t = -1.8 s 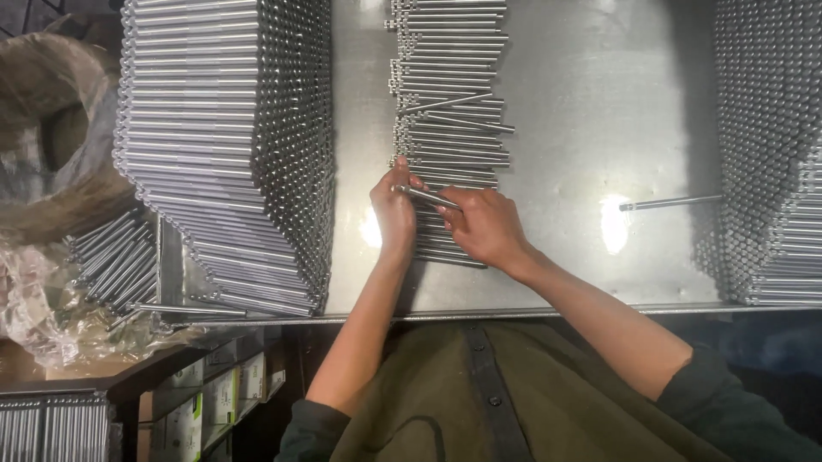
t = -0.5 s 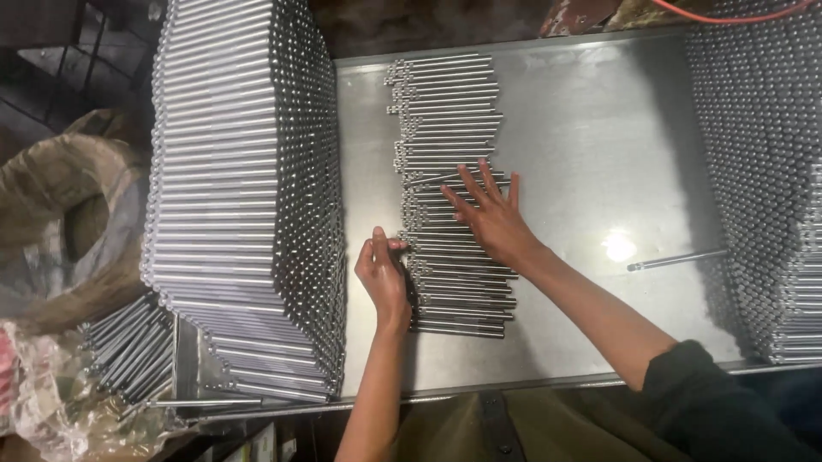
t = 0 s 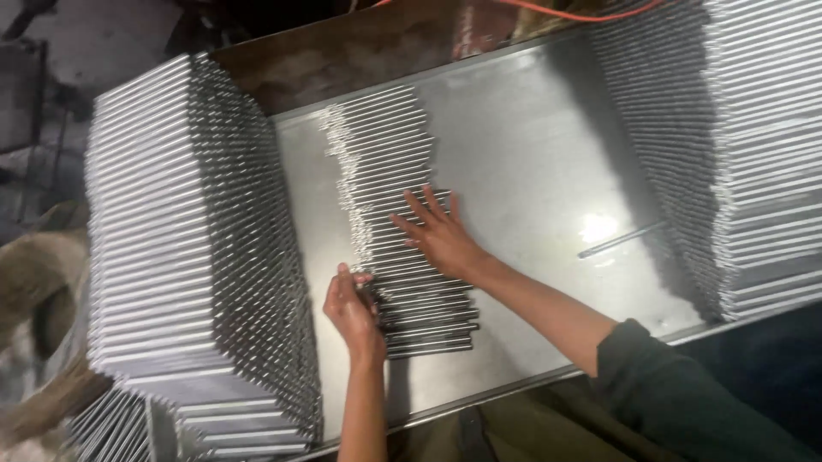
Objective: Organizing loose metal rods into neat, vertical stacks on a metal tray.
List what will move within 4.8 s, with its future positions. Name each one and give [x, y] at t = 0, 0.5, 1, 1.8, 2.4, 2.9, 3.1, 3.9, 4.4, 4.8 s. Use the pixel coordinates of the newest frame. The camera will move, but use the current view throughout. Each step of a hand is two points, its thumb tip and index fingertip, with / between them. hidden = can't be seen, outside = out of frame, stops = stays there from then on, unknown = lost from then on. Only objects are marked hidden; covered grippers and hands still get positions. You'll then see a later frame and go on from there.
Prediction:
small cylindrical metal ring gauge: [365, 295] [354, 317] [339, 330] [345, 338] [344, 351] [360, 330] [358, 339] [341, 343] hidden hidden
bundle of steel rods: hidden hidden hidden [690, 73] [552, 213] [551, 228] [550, 248] [587, 235] [419, 293] [391, 281]
left hand: [340, 266]/[367, 281] [336, 293]/[353, 303] [319, 309]/[340, 311] [326, 318]/[346, 318] [325, 327]/[347, 331] [346, 312]/[361, 317] [343, 316]/[360, 325] [326, 319]/[347, 325] [359, 267]/[380, 292] [326, 261]/[349, 271]
right hand: [408, 240]/[393, 217] [778, 4]/outside outside [662, 73]/[686, 49] [542, 228]/[543, 210] [529, 217]/[555, 190] [522, 248]/[538, 224] [616, 213]/[600, 216] [444, 319]/[441, 305] [429, 290]/[405, 274]

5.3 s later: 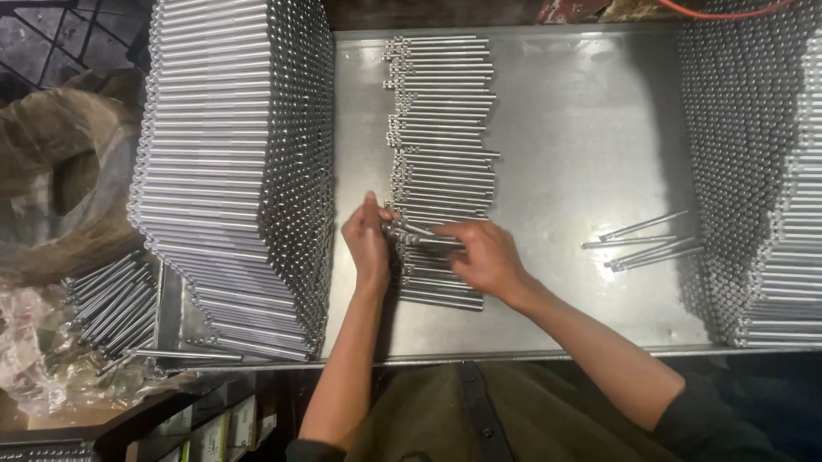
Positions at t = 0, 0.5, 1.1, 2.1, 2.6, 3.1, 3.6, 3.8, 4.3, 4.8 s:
small cylindrical metal ring gauge: hidden hidden hidden hidden hidden hidden hidden hidden [410, 348] [414, 319]
bundle of steel rods: [429, 236] [423, 241] [422, 251] [436, 253] [425, 253] [418, 250] [413, 255] [425, 239] [443, 289] [450, 319]
left hand: [371, 191]/[390, 220] [393, 196]/[410, 227] [397, 204]/[410, 235] [394, 215]/[414, 239] [383, 205]/[403, 232] [348, 218]/[404, 241] [356, 211]/[399, 239] [370, 207]/[397, 238] [365, 218]/[390, 244] [375, 232]/[388, 255]
right hand: [451, 252]/[439, 238] [459, 265]/[446, 251] [431, 271]/[426, 257] [432, 269]/[447, 276] [431, 262]/[425, 253] [432, 261]/[429, 252] [429, 259]/[420, 252] [441, 246]/[434, 238] [456, 304]/[451, 296] [447, 330]/[445, 322]

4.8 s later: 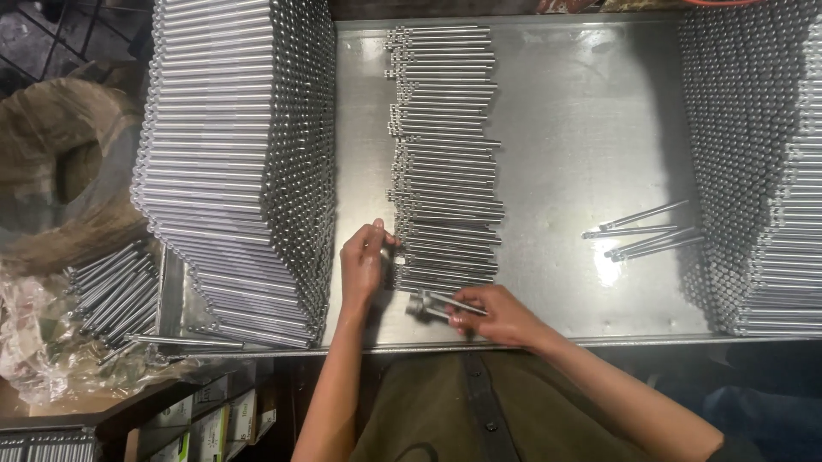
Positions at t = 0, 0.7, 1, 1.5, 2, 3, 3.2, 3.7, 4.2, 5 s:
small cylindrical metal ring gauge: [416, 305] hidden hidden hidden hidden [415, 255] [401, 260] hidden hidden hidden
bundle of steel rods: [452, 305] [427, 238] [423, 252] hidden hidden hidden hidden hidden hidden hidden
small bunch of steel rods: [643, 232] [643, 232] [643, 232] [643, 232] [628, 241] [599, 218] [598, 214] [460, 256] [439, 254] [432, 228]
left hand: [378, 218]/[391, 242] [376, 205]/[398, 229] [389, 208]/[409, 236] [383, 233]/[376, 243] [351, 310]/[330, 293] [417, 228]/[427, 245] [396, 229]/[409, 247] [397, 215]/[413, 240] [359, 205]/[380, 228] [373, 196]/[393, 213]
right hand: [450, 316]/[447, 309] [442, 250]/[434, 244] [441, 259]/[424, 252] [485, 227]/[478, 195] [678, 270]/[645, 220] [577, 222]/[578, 220] [578, 215]/[577, 213] [463, 274]/[470, 287] [466, 264]/[447, 248] [461, 236]/[448, 228]

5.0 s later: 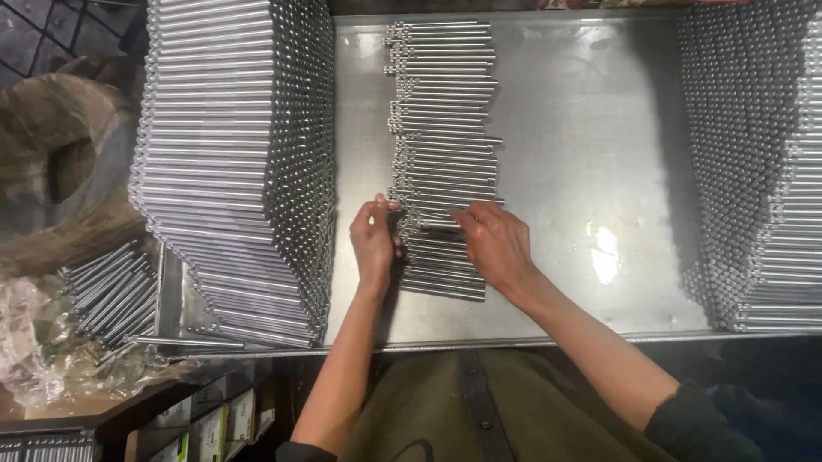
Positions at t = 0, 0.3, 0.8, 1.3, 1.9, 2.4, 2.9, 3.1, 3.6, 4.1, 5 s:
small cylindrical metal ring gauge: hidden hidden hidden hidden hidden [359, 240] [356, 263] [371, 253] [372, 259] [389, 250] hidden
small bunch of steel rods: [441, 225] [437, 247] [435, 235] [420, 236] hidden hidden hidden hidden hidden hidden hidden
bundle of steel rods: hidden hidden hidden hidden hidden hidden outside [809, 112] [796, 116] [741, 124] [518, 194]
left hand: [379, 193]/[399, 210] [391, 197]/[410, 229] [377, 193]/[398, 217] [399, 199]/[416, 227] [360, 189]/[384, 214] [347, 212]/[360, 224] [343, 237]/[362, 245] [360, 231]/[379, 237] [362, 233]/[374, 243] [385, 226]/[398, 236] [402, 184]/[421, 199]
right hand: [468, 232]/[455, 224] [440, 256]/[444, 265] [451, 242]/[449, 237] [426, 248]/[416, 242] [477, 216]/[472, 190] outside outside outside [755, 139]/[784, 88] [755, 96]/[756, 87] [516, 227]/[519, 224]

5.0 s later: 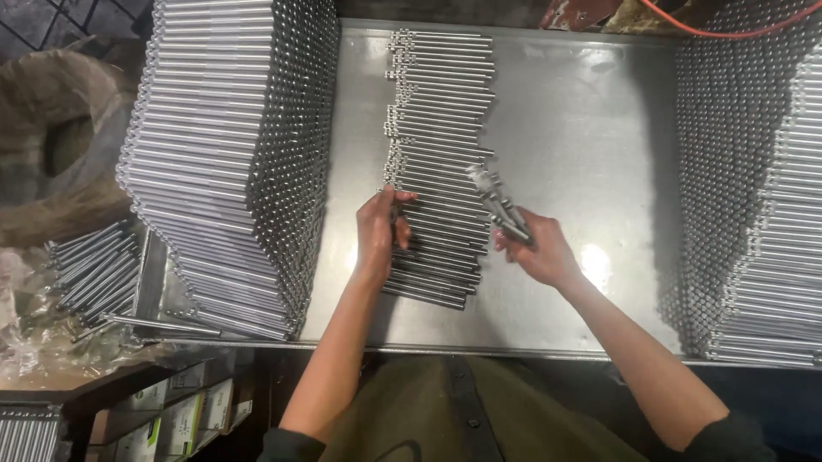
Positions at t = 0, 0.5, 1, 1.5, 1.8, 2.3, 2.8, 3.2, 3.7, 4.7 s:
bundle of steel rods: [501, 205] [432, 209] [435, 182] [433, 185] [427, 172] [420, 180] [426, 173] [418, 197] [416, 194] [409, 194]
left hand: [387, 185]/[405, 202] [384, 154]/[399, 182] [391, 137]/[402, 167] [390, 150]/[404, 177] [365, 131]/[382, 155] [391, 127]/[407, 159] [388, 137]/[397, 167] [385, 147]/[399, 175] [399, 163]/[409, 190] [364, 156]/[384, 179]
right hand: [497, 238]/[499, 235] [459, 232]/[442, 211] [443, 207]/[443, 196] [441, 219]/[437, 198] [455, 196]/[440, 168] [442, 203]/[424, 174] [428, 181]/[429, 192] [439, 213]/[423, 193] [422, 211]/[420, 212] [426, 212]/[420, 201]

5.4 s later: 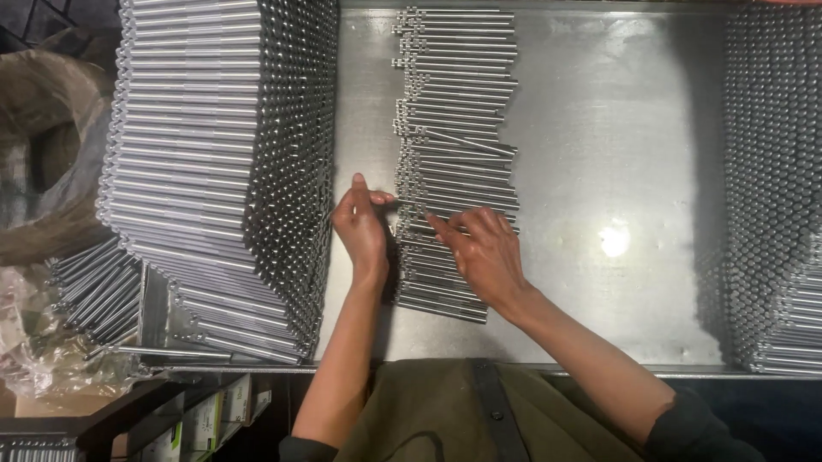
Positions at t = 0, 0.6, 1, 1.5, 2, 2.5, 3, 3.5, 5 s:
small cylindrical metal ring gauge: hidden hidden [379, 218] [366, 230] [368, 229] [368, 238] [382, 227] [380, 225] hidden
bundle of steel rods: hidden hidden hidden hidden outside outside [634, 164] [606, 176] [439, 196]
left hand: [363, 179]/[391, 208] [369, 178]/[393, 206] [365, 185]/[389, 204] [357, 197]/[372, 217] [359, 200]/[372, 214] [356, 211]/[370, 223] [377, 196]/[389, 215] [371, 190]/[390, 210] [395, 140]/[412, 172]
right hand: [445, 239]/[436, 228] [464, 152]/[457, 118] [507, 105]/[510, 61] outside outside [816, 112]/outside [626, 133]/[681, 103] [568, 179]/[574, 171] [477, 225]/[458, 195]

